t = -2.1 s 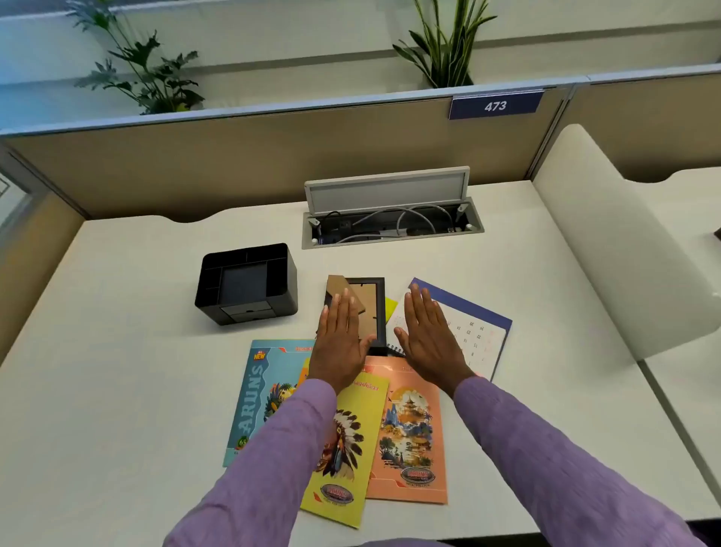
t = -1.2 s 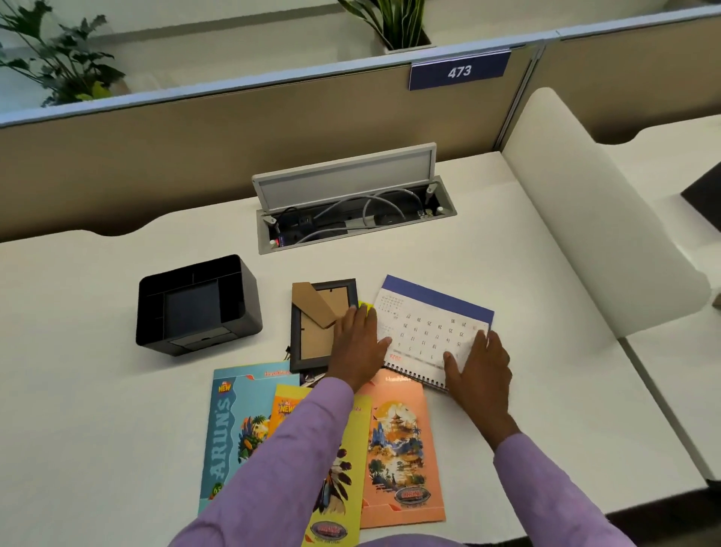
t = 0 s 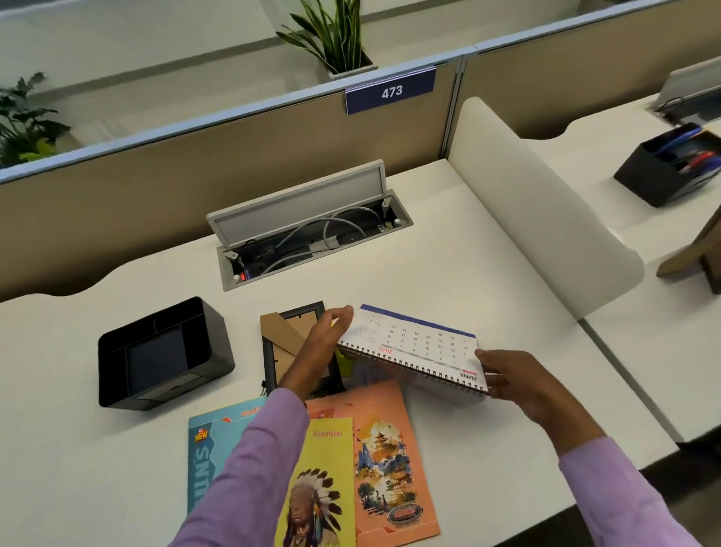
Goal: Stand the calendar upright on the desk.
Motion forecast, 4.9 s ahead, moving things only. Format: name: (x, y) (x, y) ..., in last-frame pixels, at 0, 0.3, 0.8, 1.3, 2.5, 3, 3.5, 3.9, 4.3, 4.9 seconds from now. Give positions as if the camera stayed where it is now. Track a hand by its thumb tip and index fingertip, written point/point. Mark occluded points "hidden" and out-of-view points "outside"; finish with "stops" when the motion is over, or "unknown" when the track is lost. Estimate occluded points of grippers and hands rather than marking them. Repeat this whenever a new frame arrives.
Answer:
spiral desk calendar: (412, 347) (418, 324) (426, 284) (424, 282) (431, 273) stops
left hand: (354, 308)/(356, 316) (360, 272)/(364, 284) (348, 216)/(380, 254) (393, 279)/(379, 272) (396, 268)/(381, 265) (388, 271)/(375, 265) (376, 276)/(353, 262) (388, 286)/(361, 252) (379, 318)/(354, 282) (330, 373)/(300, 339)
right hand: (477, 356)/(470, 363) (482, 322)/(475, 327) (471, 300)/(460, 301) (459, 331)/(462, 305) (461, 315)/(468, 302) (464, 313)/(476, 292) (464, 316)/(493, 291) (467, 321)/(514, 292) (437, 354)/(468, 320) (371, 388)/(392, 344)

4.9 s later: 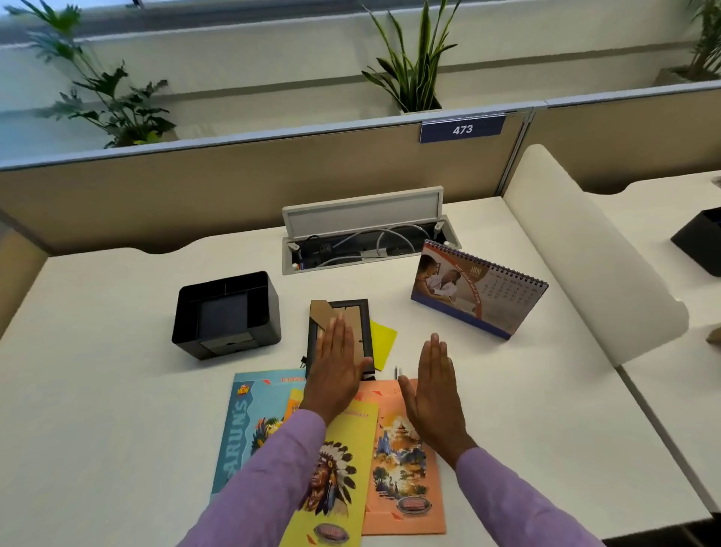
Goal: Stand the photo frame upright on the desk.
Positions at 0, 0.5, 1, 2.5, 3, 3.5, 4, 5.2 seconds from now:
dark wooden photo frame: (340, 338) (340, 338) (340, 337) (336, 308) (340, 278) (337, 272) stops
left hand: (369, 356)/(347, 323) (333, 353)/(323, 337) (319, 338)/(319, 328) (303, 270)/(316, 281) (280, 256)/(321, 271) (282, 250)/(324, 261) (285, 245)/(326, 255) (321, 288)/(302, 263)
right hand: (403, 377)/(429, 342) (361, 377)/(377, 343) (353, 374)/(357, 347) (359, 315)/(359, 301) (363, 257)/(364, 241) (357, 241)/(358, 227) (355, 240)/(359, 221) (345, 279)/(358, 250)

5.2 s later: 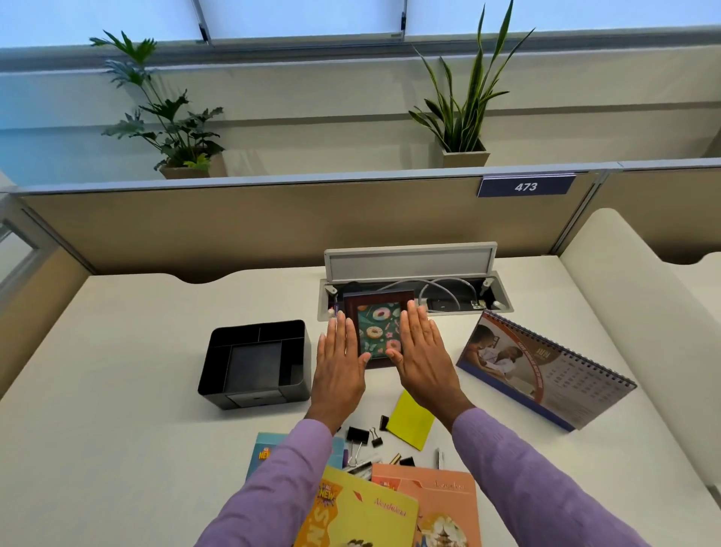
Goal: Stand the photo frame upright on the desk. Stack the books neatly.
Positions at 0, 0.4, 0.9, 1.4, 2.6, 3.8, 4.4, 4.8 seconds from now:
yellow notebook: (358, 524) (358, 524) (358, 524) (358, 524) outside (353, 528) (396, 536) (482, 519)
orange notebook: (437, 515) (437, 515) (437, 515) (437, 515) (427, 538) (552, 534) outside outside
left hand: (364, 352)/(345, 320) (370, 387)/(351, 352) (374, 446)/(354, 408) (359, 512)/(337, 469) (298, 528)/(294, 523) (312, 510)/(311, 497) (348, 514)/(345, 501) (380, 532)/(371, 508)
right hand: (393, 346)/(408, 313) (397, 384)/(414, 350) (407, 441)/(424, 400) (407, 489)/(422, 443) outside/(452, 522) (607, 530)/(597, 521) (453, 541)/(442, 533) (537, 531)/(525, 509)

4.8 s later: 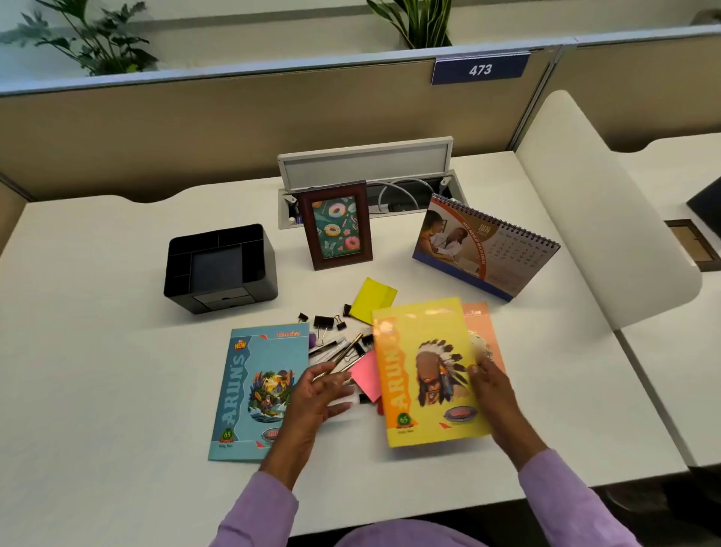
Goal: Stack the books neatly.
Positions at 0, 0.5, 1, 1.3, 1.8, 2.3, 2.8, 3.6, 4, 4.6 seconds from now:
yellow notebook: (430, 371) (471, 367) (457, 363) (457, 363) (457, 363) (457, 363) (469, 364) (471, 371) (426, 370) (426, 370)
orange notebook: (482, 344) (482, 344) (482, 344) (482, 344) (482, 344) (482, 344) (418, 407) (418, 374) stops
blue notebook: (261, 391) (266, 392) (265, 391) (264, 393) (263, 392) (260, 392) (262, 393) (261, 392) (258, 392) (365, 405)
pink sticky note pad: (367, 374) (367, 374) (367, 374) (367, 374) (390, 379) (369, 374) stops
left hand: (342, 381)/(334, 368) (255, 384)/(242, 378) (260, 403)/(231, 396) (263, 404)/(229, 396) (263, 407)/(227, 395) (264, 407)/(226, 391) (263, 409)/(225, 390) (265, 409)/(224, 403) (235, 401)/(223, 398) (322, 415)/(317, 408)
right hand: (471, 369)/(464, 357) (518, 371)/(509, 365) (450, 371)/(470, 339) (402, 402)/(416, 366) (382, 408)/(393, 374) (401, 371)/(421, 345) (426, 360)/(445, 352) (422, 379)/(446, 365) (417, 369)/(445, 344) (409, 399)/(406, 386)

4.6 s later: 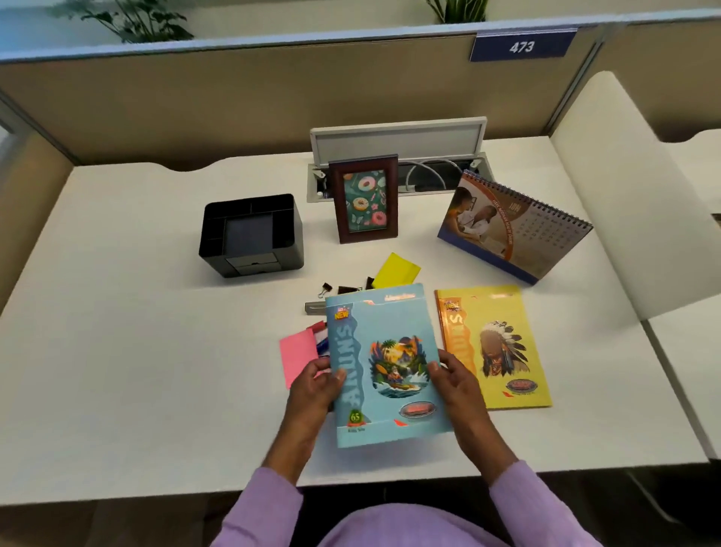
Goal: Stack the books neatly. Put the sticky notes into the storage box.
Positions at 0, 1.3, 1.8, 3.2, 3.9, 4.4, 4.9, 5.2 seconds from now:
blue notebook: (386, 365) (494, 349) stops
pink sticky note pad: (300, 355) (300, 356) (299, 356) (216, 207) (225, 213) stops
pink sticky note pad: (389, 344) (389, 344) (388, 344) (388, 343) (385, 345) (383, 339) (355, 333) (340, 348)
left hand: (344, 374)/(339, 368) (298, 366)/(281, 367) (303, 374)/(283, 384) (195, 210)/(202, 208) (222, 239)/(222, 215) (287, 278)/(274, 258) (346, 321)/(340, 310) (326, 326)/(338, 324)
right hand: (429, 365)/(426, 354) (515, 355)/(545, 355) (392, 356)/(408, 331) (381, 367)/(405, 332) (374, 370)/(391, 326) (377, 360)/(390, 337) (361, 357)/(359, 332) (349, 370)/(343, 344)

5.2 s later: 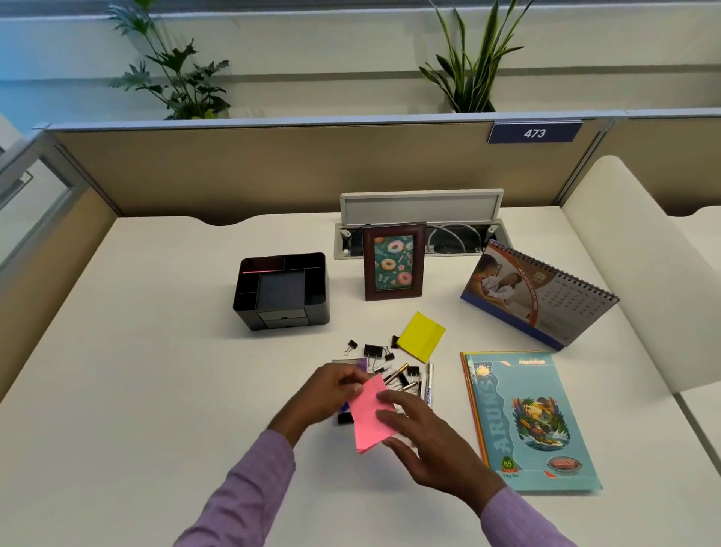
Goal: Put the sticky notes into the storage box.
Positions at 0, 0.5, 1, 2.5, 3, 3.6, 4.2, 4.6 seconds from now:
pink sticky note pad: (373, 413) (299, 286) (261, 260) (261, 269) (261, 269) (261, 269) (261, 269) hidden
yellow and pink sticky note pad: (420, 337) (420, 337) (420, 337) (419, 339) (409, 325) (375, 368) (254, 243) (265, 266)
left hand: (358, 388)/(371, 386) (270, 282)/(277, 276) (241, 260)/(245, 259) (292, 351)/(279, 326) (321, 362)/(304, 340) (343, 367)/(345, 357) (230, 252)/(236, 250) (242, 272)/(249, 270)
right hand: (386, 439)/(379, 409) (394, 442)/(386, 401) (384, 449)/(382, 403) (412, 361)/(419, 347) (425, 336)/(425, 334) (403, 368)/(396, 362) (399, 396)/(393, 388) (412, 405)/(408, 397)

